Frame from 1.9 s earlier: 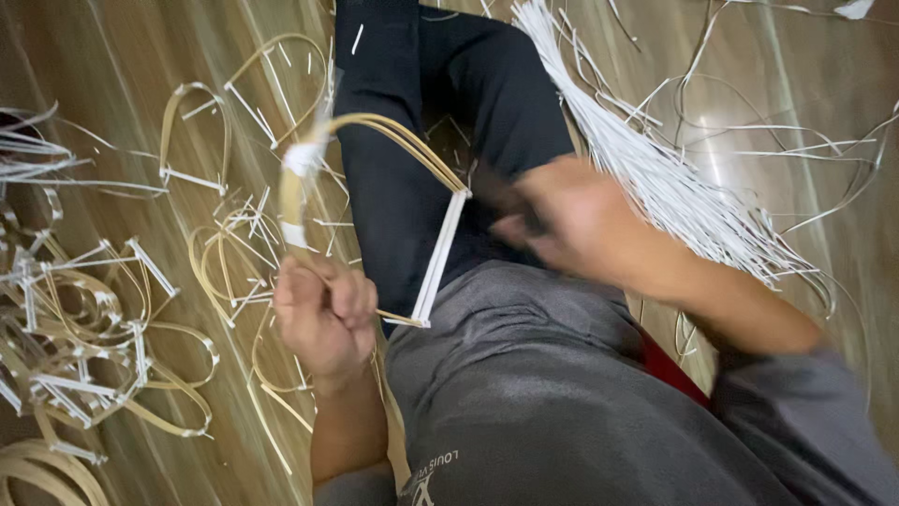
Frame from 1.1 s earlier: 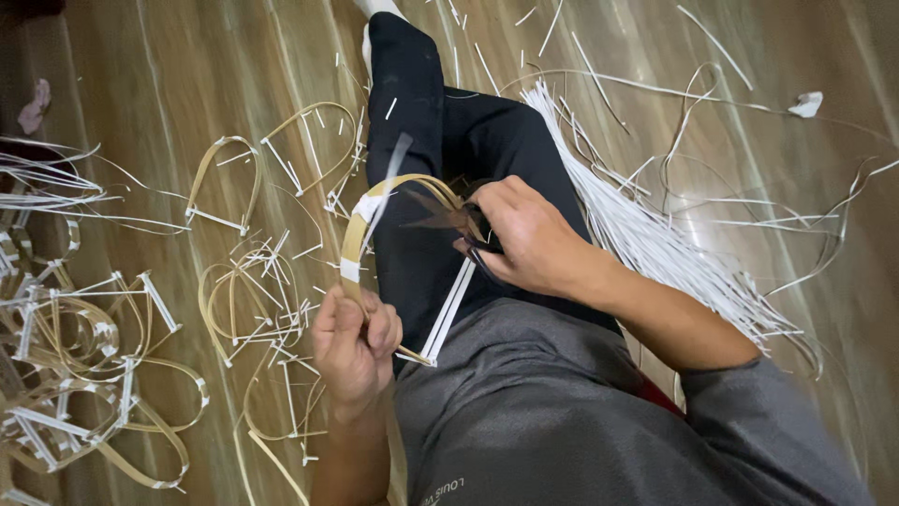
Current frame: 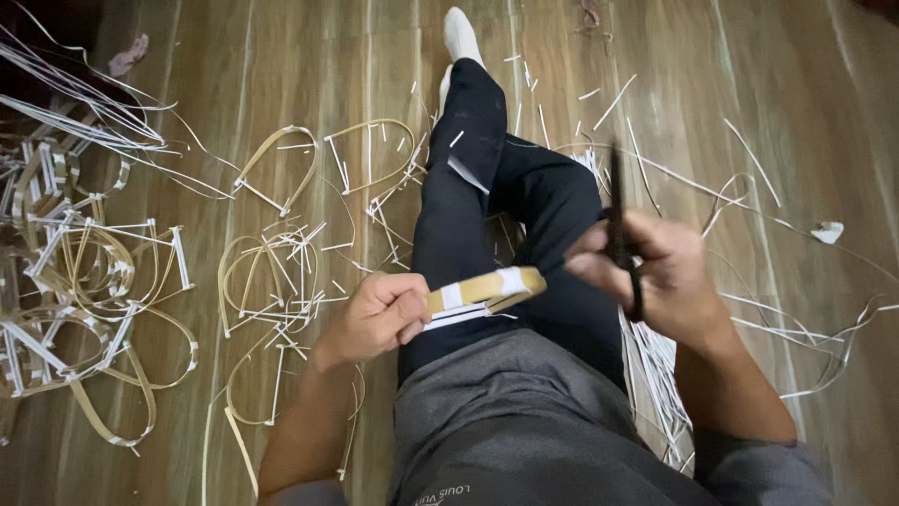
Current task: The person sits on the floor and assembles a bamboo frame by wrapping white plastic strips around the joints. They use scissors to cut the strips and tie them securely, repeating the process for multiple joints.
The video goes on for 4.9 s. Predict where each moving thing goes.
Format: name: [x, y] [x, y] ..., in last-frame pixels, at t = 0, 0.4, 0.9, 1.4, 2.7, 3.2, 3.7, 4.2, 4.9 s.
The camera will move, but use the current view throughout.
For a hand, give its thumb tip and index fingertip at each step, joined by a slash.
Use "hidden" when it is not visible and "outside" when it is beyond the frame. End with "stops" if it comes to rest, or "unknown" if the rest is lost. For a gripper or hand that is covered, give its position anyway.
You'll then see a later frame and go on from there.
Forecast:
arched bamboo frame with white ties: [480, 288] [502, 268] [548, 211] [542, 231] [525, 247] [396, 210] [366, 222] [342, 236] [347, 254]
black scissors: [618, 239] [583, 241] [628, 192] [613, 204] [586, 230] [479, 352] [452, 338] [436, 362] [621, 325]
left hand: [424, 297]/[419, 325] [436, 231]/[432, 222] [520, 330]/[497, 288] outside [492, 301]/[508, 321] [374, 282]/[402, 292] [359, 269]/[375, 273] [328, 283]/[345, 290] [308, 325]/[337, 336]
right hand: [569, 268]/[579, 257] [551, 292]/[557, 278] [564, 235]/[575, 237] [554, 247]/[566, 248] [526, 263]/[537, 249] [452, 370]/[467, 356] [431, 364]/[447, 356] [411, 384]/[427, 371] [609, 316]/[618, 324]

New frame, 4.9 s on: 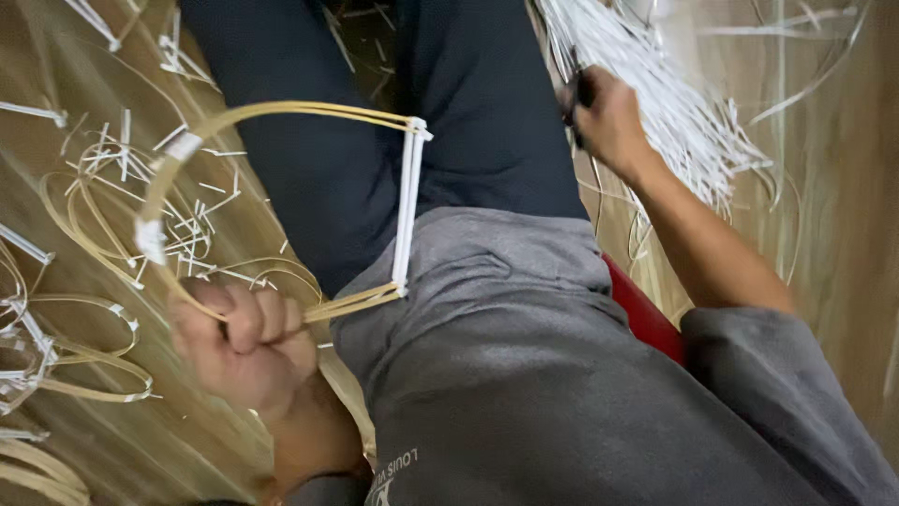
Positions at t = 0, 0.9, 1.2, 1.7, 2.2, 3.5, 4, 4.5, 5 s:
arched bamboo frame with white ties: [157, 197] outside outside outside outside [14, 196] [6, 191] outside outside
black scissors: [576, 93] [516, 169] [388, 216] [313, 185] [355, 183] [322, 249] [321, 243] [323, 275] [402, 241]
left hand: [177, 308]/[220, 306] outside/[6, 381] outside/[48, 399] [65, 395]/[99, 390] [74, 381]/[110, 383] [8, 269]/[1, 288] [2, 269]/outside outside outside
right hand: [559, 88]/[572, 93] [492, 195]/[497, 202] [391, 262]/[392, 282] [316, 202]/[291, 252] [347, 194]/[355, 245] [336, 283]/[311, 249] [341, 270]/[370, 274] [339, 305]/[369, 283] [402, 275]/[452, 241]

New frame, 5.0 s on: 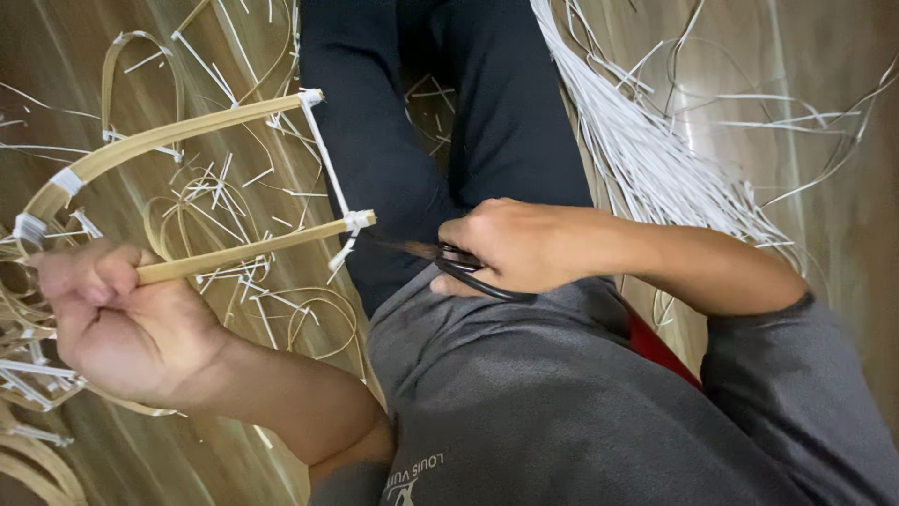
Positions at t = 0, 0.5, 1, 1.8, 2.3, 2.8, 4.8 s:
arched bamboo frame with white ties: [48, 204] [68, 196] [134, 91] [270, 267] [252, 305] [220, 308] [273, 241]
black scissors: [442, 254] [440, 252] [536, 254] [562, 215] [572, 213] stops
left hand: [83, 289]/[61, 299] [101, 277]/[75, 268] [34, 365]/[40, 372] [241, 345]/[266, 363] [233, 382]/[255, 395] [286, 378]/[265, 390] [255, 312]/[269, 333]
right hand: [437, 292]/[483, 270] [436, 279]/[499, 272] [512, 288]/[532, 290] [562, 230]/[565, 229] [571, 150]/[575, 147] [622, 154]/[624, 150] outside

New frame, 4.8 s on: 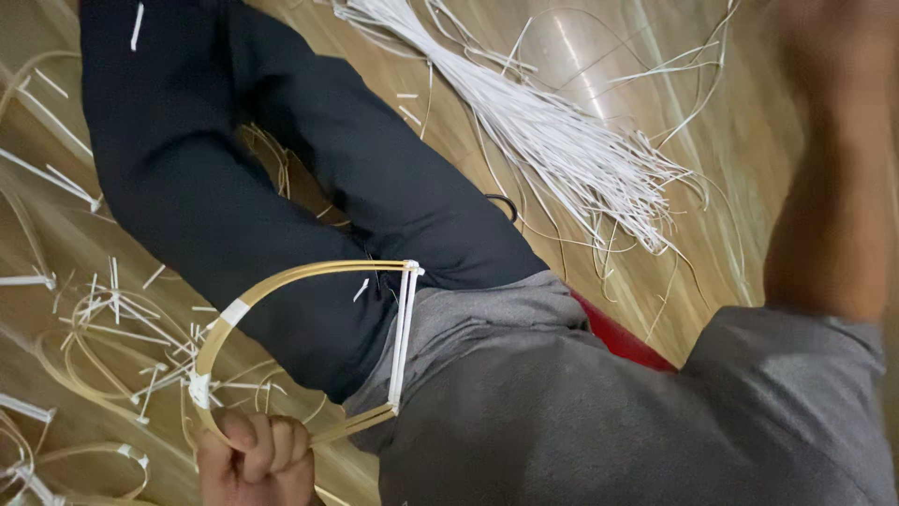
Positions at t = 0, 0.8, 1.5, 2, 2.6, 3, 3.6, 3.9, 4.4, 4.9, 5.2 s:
arched bamboo frame with white ties: [211, 349] [252, 368] [275, 363] [274, 328] [250, 288] [250, 280] [322, 279] [323, 270] [344, 265] stops
white plastic strip: hidden outside outside outside [334, 251] [354, 189] [350, 347] [374, 341] [372, 330] [369, 334] [366, 337]
left hand: [220, 428]/[244, 446] [246, 450]/[272, 447] [261, 424]/[287, 436] [262, 406]/[295, 416] [274, 375]/[294, 355] [282, 349]/[297, 344] [319, 347]/[338, 358] [305, 351]/[341, 346] [343, 337]/[364, 347] [338, 336]/[360, 345] [335, 339]/[357, 347]
right hand: [794, 4]/outside [524, 36]/[525, 16] outside outside [319, 332]/[295, 314] [311, 314]/[288, 287] [369, 366]/[346, 365] [394, 353]/[409, 346] [381, 342]/[406, 341] [380, 352]/[393, 345] [376, 354]/[383, 342]

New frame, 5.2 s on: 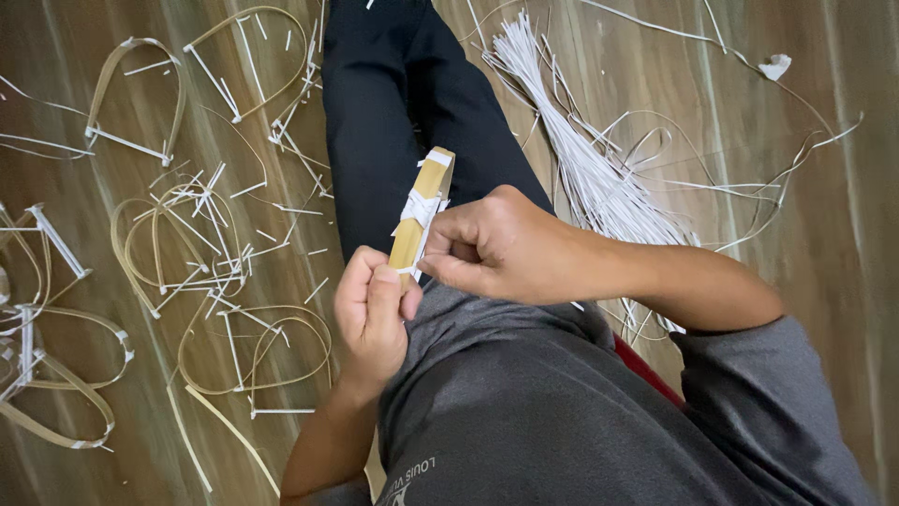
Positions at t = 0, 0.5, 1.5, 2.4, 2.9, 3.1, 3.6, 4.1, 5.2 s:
arched bamboo frame with white ties: [420, 205] [396, 210] [449, 228] [508, 183] [463, 215] [456, 210] [457, 204] [417, 197] [465, 224]
white plastic strip: [416, 268] [397, 266] [362, 265] [356, 237] [254, 329] [363, 381] [413, 307] [467, 285] [386, 258]
left hand: [386, 264]/[398, 284] [353, 267]/[362, 292] [398, 277]/[425, 298] [421, 277]/[440, 279] [417, 271]/[430, 289] [404, 256]/[417, 275] [412, 258]/[422, 281] [386, 247]/[387, 273] [419, 285]/[439, 290]
right hand: [429, 270]/[435, 269] [424, 267]/[436, 264] [352, 253]/[351, 248] [417, 272]/[409, 242] [379, 335]/[381, 323] [456, 353]/[421, 327] [481, 288]/[452, 271] [565, 422]/[522, 318] [380, 245]/[375, 234]

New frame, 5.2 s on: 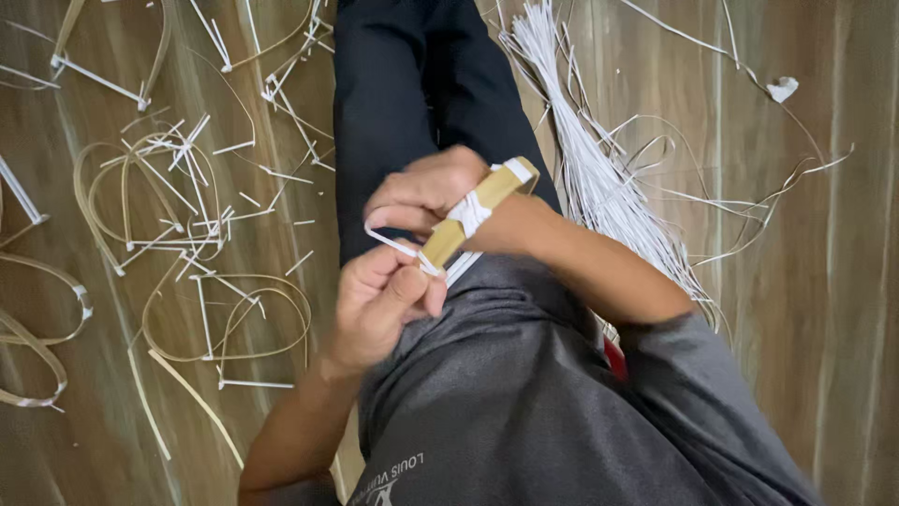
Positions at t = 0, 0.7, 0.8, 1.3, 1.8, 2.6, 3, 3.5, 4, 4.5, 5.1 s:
arched bamboo frame with white ties: [471, 214] [419, 190] [428, 191] [422, 183] [438, 195] [514, 172] [446, 194] [440, 187] [430, 183] [431, 191] [467, 212]
white plastic strip: [385, 240] [394, 324] [413, 299] [461, 285] [404, 252] [337, 237] [430, 284] [464, 315] [434, 250] [428, 269] [374, 250]
left hand: [417, 272]/[437, 279] [372, 247]/[386, 258] [381, 247]/[382, 261] [379, 235]/[381, 256] [390, 256]/[402, 269] [416, 278]/[429, 266] [390, 257]/[402, 264] [392, 243]/[390, 260] [401, 254]/[390, 261] [400, 259]/[390, 265] [416, 282]/[429, 287]
right hand: [381, 226]/[376, 214] [444, 348]/[416, 326] [454, 324]/[426, 305] [505, 318]/[500, 264] [439, 228]/[439, 232] [410, 283]/[394, 229] [462, 323]/[431, 295] [459, 286]/[450, 243] [462, 268]/[452, 236] [437, 288]/[437, 270] [368, 227]/[369, 226]

